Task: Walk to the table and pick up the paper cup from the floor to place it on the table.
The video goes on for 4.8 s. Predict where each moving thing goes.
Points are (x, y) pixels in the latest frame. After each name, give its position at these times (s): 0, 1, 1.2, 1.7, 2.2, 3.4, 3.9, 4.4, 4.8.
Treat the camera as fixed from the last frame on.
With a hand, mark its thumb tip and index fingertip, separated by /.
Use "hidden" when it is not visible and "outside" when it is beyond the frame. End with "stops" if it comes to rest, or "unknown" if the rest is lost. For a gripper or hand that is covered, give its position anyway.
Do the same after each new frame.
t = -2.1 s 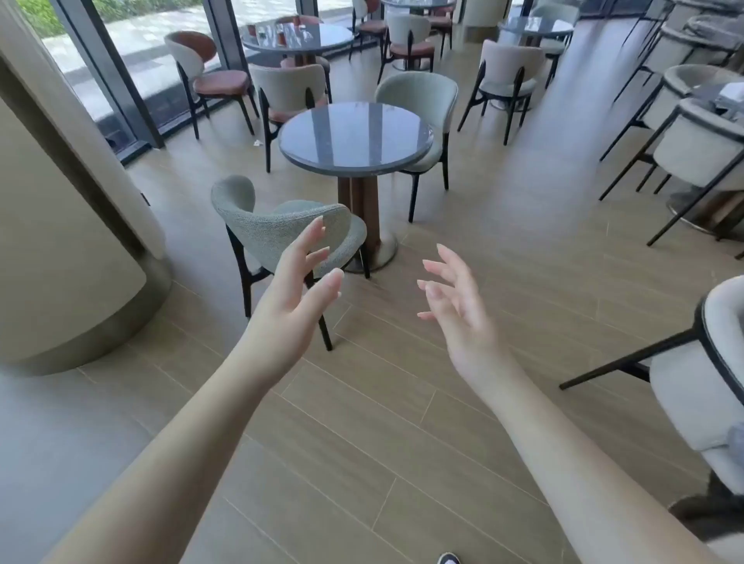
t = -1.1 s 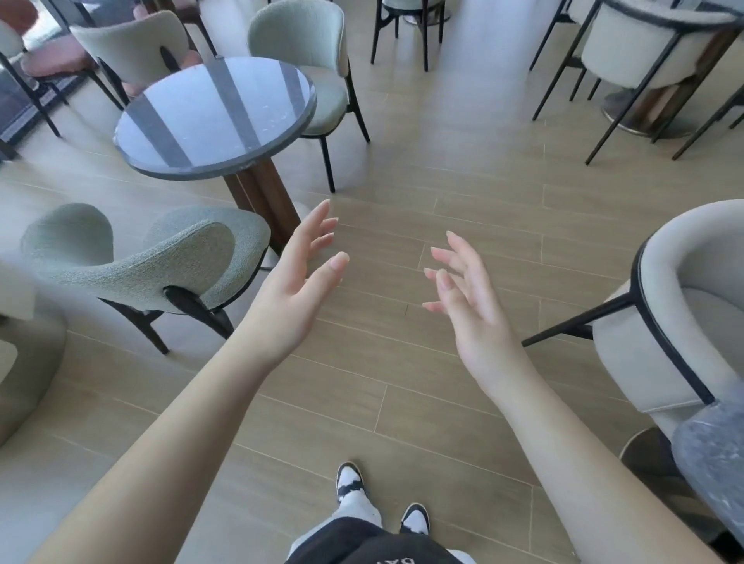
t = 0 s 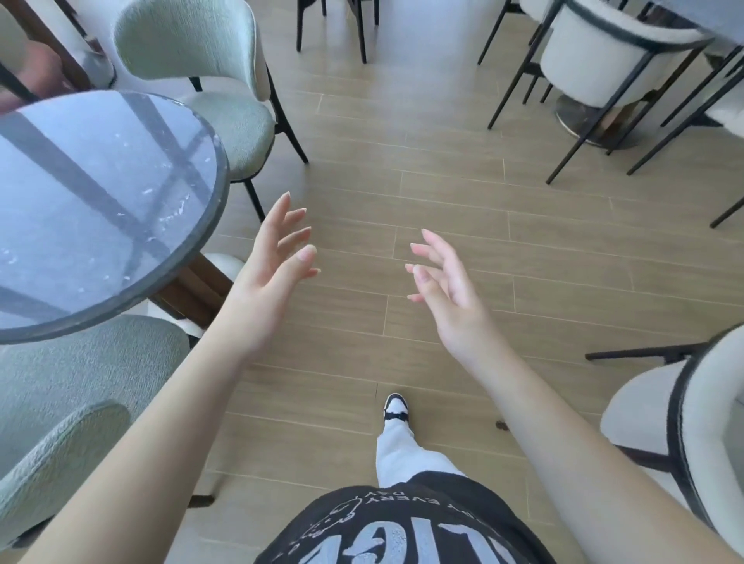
left hand: (306, 246)/(288, 196) outside outside outside outside outside outside outside outside
right hand: (416, 269)/(421, 231) outside outside outside outside outside outside outside outside

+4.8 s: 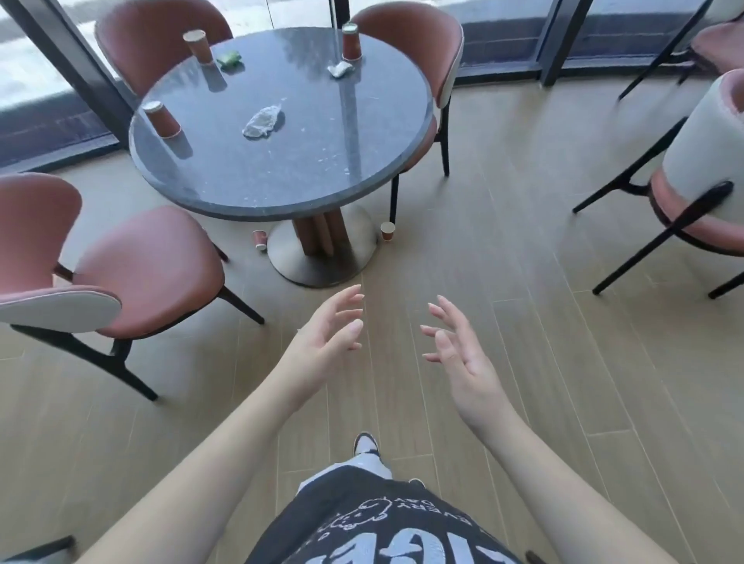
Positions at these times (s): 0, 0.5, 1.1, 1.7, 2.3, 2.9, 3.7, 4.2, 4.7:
red paper cup: (387, 231) (387, 231) (387, 231) (387, 231) (387, 231) (387, 231) (387, 231) (391, 230) (441, 184)
left hand: (359, 322)/(360, 288) (352, 186)/(354, 175) (467, 114)/(459, 117) (479, 73)/(469, 80) (468, 107)/(464, 104) (434, 186)/(428, 181) (399, 228)/(391, 227) (396, 227)/(395, 231) (444, 179)/(445, 183)
right hand: (439, 335)/(436, 299) (409, 198)/(403, 181) (517, 120)/(509, 117) (510, 79)/(502, 80) (488, 89)/(483, 86) (467, 157)/(462, 152) (444, 196)/(440, 191) (440, 199)/(437, 193) (458, 161)/(455, 157)

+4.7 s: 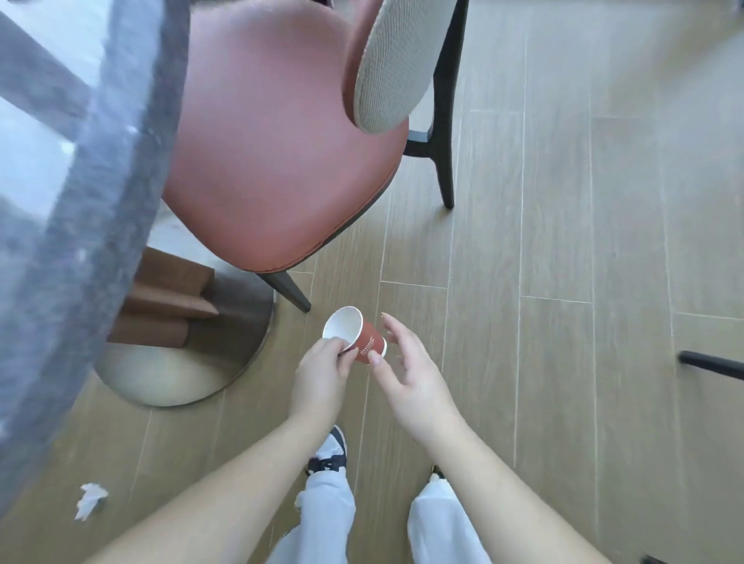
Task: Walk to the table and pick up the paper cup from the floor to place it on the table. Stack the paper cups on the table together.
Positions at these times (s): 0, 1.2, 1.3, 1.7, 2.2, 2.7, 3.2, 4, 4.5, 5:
red paper cup: (355, 335) hidden hidden hidden hidden hidden outside hidden hidden hidden

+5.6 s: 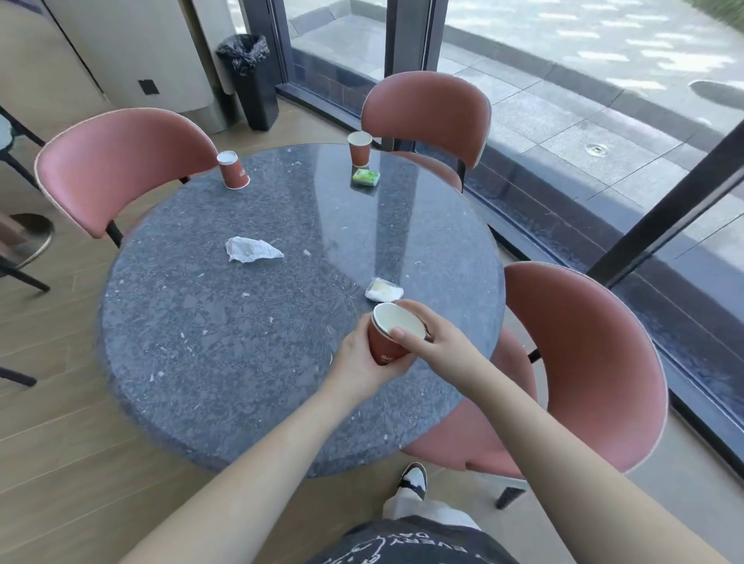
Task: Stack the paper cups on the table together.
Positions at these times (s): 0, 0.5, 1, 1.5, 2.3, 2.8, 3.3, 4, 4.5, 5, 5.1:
red paper cup: (387, 344) (446, 383) (676, 465) outside outside outside outside (654, 218) (609, 242) (557, 291) (552, 298)
red paper cup: (395, 326) (454, 368) (703, 454) outside outside outside outside (655, 205) (605, 233) (553, 284) (547, 291)
left hand: (413, 353)/(384, 319) (473, 403)/(445, 358) (724, 505)/(675, 437) outside outside outside outside (670, 212)/(639, 213) (620, 236)/(593, 239) (565, 284)/(543, 290) (560, 292)/(538, 297)
right hand: (390, 328)/(391, 304) (522, 361)/(504, 344) outside outside outside outside outside (676, 211)/(656, 206) (608, 240)/(590, 237) (562, 294)/(548, 288) (557, 304)/(542, 297)

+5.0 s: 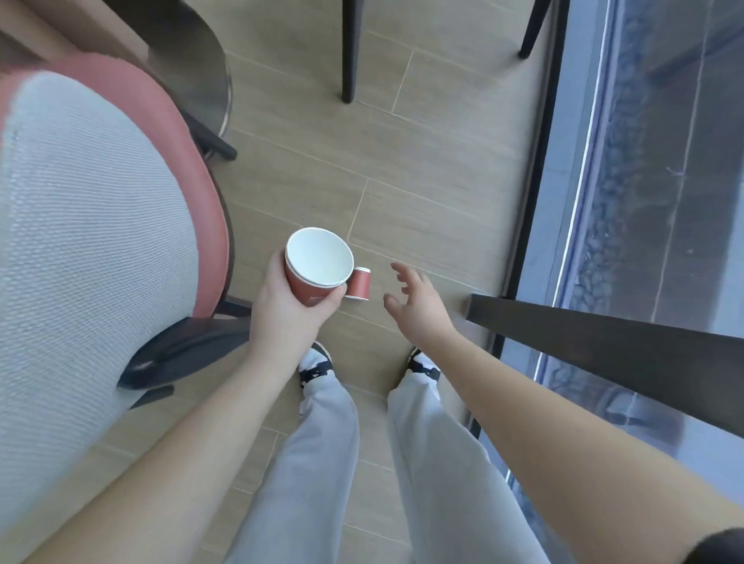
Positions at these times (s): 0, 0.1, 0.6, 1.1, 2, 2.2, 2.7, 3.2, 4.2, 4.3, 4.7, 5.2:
red paper cup: (314, 280) (321, 283) (327, 266) (334, 253) (355, 226) (355, 185) outside hidden hidden hidden hidden hidden
red paper cup: (319, 261) (325, 264) (330, 253) (338, 240) (360, 208) (362, 158) hidden hidden hidden hidden hidden hidden
red paper cup: (359, 284) (359, 284) (359, 284) (354, 282) (437, 158) (491, 27) hidden hidden hidden hidden hidden hidden
left hand: (344, 285)/(299, 252) (347, 286)/(305, 257) (345, 271)/(314, 248) (349, 257)/(322, 231) (382, 235)/(336, 199) (396, 195)/(336, 144) unknown
right hand: (389, 295)/(393, 265) (383, 299)/(388, 269) (364, 297)/(368, 266) (365, 296)/(356, 261) (440, 159)/(464, 132) (540, 11)/outside unknown

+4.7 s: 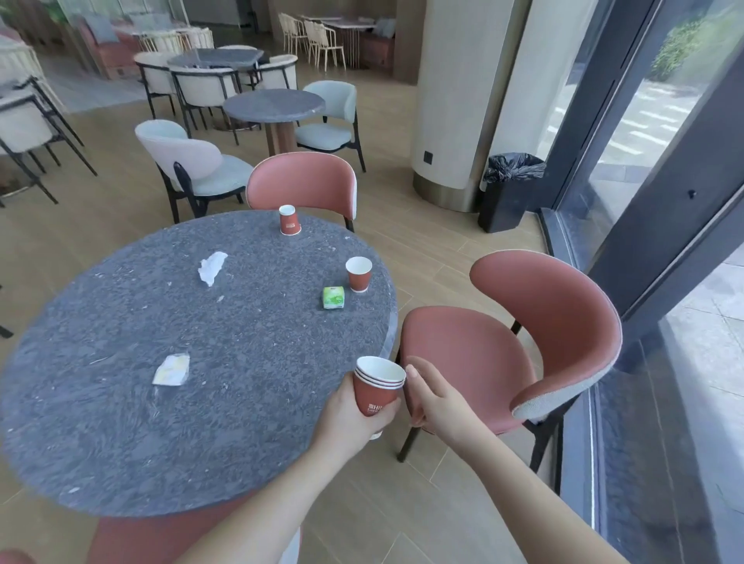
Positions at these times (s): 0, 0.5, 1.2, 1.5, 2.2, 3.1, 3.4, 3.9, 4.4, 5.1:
red paper cup: (374, 394) (362, 353) (327, 301) (328, 301) (330, 287) (330, 277) (308, 280) (270, 280) (269, 258) (273, 245)
red paper cup: (377, 384) (362, 344) (327, 294) (329, 294) (329, 282) (329, 271) (306, 275) (269, 274) (268, 252) (272, 241)
red paper cup: (379, 373) (362, 334) (327, 286) (329, 288) (328, 276) (328, 267) (306, 271) (269, 270) (268, 249) (271, 238)
red paper cup: (358, 273) (358, 273) (358, 273) (358, 273) (353, 270) (330, 251) (305, 264) (268, 263) (267, 247) (269, 238)
left hand: (399, 400)/(372, 381) (383, 358)/(355, 344) (343, 302)/(322, 294) (345, 300)/(322, 295) (347, 284)/(321, 284) (349, 274)/(322, 270) (327, 278)/(303, 275) (288, 279)/(266, 275) (285, 253)/(263, 256) (286, 240)/(267, 241)
right hand: (406, 367)/(401, 360) (402, 327)/(401, 314) (365, 283)/(374, 266) (359, 269)/(365, 252) (349, 272)/(346, 253) (323, 241)/(314, 243) (298, 256)/(292, 255) (258, 252)/(255, 250) (293, 221)/(299, 213) (283, 221)/(299, 208)

